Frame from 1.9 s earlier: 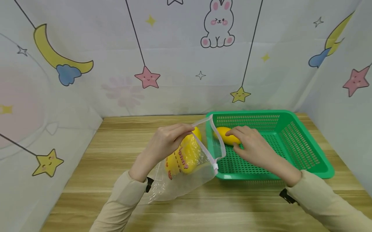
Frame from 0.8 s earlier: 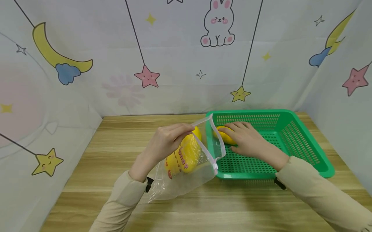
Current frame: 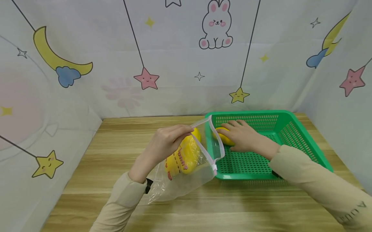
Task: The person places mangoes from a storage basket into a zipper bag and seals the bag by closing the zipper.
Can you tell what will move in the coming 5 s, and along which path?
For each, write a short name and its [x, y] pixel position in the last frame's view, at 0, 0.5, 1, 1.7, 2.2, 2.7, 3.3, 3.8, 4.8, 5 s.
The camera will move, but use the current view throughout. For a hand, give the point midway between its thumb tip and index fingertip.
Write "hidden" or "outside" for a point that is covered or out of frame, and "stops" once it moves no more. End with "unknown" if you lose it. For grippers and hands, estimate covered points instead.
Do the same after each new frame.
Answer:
right hand: [219, 140] [218, 138] [217, 138] [218, 138] [217, 139] [219, 140] [222, 139] [224, 131] [224, 136] [223, 136]

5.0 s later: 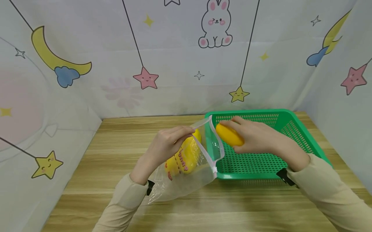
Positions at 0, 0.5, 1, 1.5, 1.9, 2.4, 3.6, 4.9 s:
orange-yellow mango: [230, 135] [221, 136] [213, 140] [209, 140] [207, 144] [205, 148] [198, 154] [197, 155]
right hand: [223, 135] [214, 136] [208, 139] [201, 142] [200, 146] [201, 146] [209, 122] [204, 122]

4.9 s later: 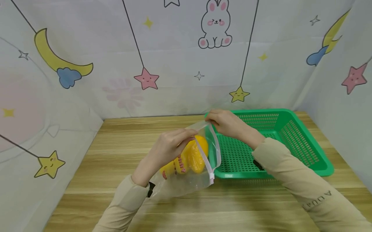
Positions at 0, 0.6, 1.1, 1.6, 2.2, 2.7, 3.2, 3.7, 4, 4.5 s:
clear zipper bag: [183, 163] [184, 160] [183, 159] [182, 158] [181, 157] [181, 154] [180, 150] [181, 146] [183, 144] [183, 141]
orange-yellow mango: [197, 154] [197, 153] [197, 154] [197, 153] [197, 153] [196, 153] [195, 151] [193, 149] [191, 149] [187, 147]
left hand: [192, 138] [190, 141] [193, 156] [199, 180] [196, 180] [192, 179] [187, 173] [176, 167] [170, 163] [159, 154]

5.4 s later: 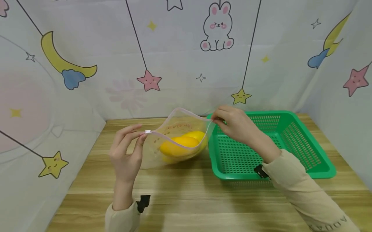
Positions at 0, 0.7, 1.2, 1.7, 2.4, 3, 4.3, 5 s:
clear zipper bag: [177, 140] [175, 142] [173, 147] [173, 149] [173, 147] stops
orange-yellow mango: [180, 146] [174, 145] [171, 146] [170, 146] [168, 150] [166, 154] hidden hidden
left hand: [143, 133] [133, 134] [127, 134] [126, 133] [129, 131] [132, 131] stops
right hand: [209, 122] [213, 127] [216, 132] [218, 134] [216, 133] [206, 133] [135, 132] [136, 132]

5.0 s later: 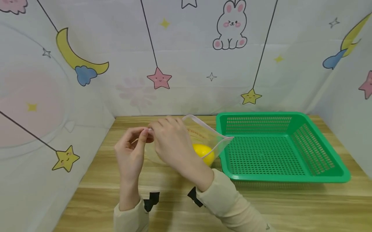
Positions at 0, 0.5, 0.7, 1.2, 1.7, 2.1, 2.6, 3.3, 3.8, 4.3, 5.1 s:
orange-yellow mango: hidden [176, 155] [176, 155] [176, 155] [176, 155] [176, 155] [176, 153] [175, 152] [174, 150] [174, 148] [174, 146]
left hand: [147, 129] [148, 129] [148, 129] [147, 129] [146, 129] [145, 129] [144, 129] [142, 129] [139, 129] stops
right hand: [149, 130] [154, 130] [156, 130] [156, 130] [158, 129] [158, 130] [162, 130] [165, 130] [166, 129] [168, 129] [174, 129]

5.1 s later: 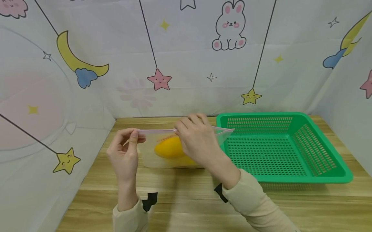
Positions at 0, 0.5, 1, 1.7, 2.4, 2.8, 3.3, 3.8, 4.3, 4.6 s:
right hand: [174, 130] [178, 129] [180, 129] [186, 128] [192, 129] [194, 129] [197, 129] [200, 129] [203, 130] [205, 130]

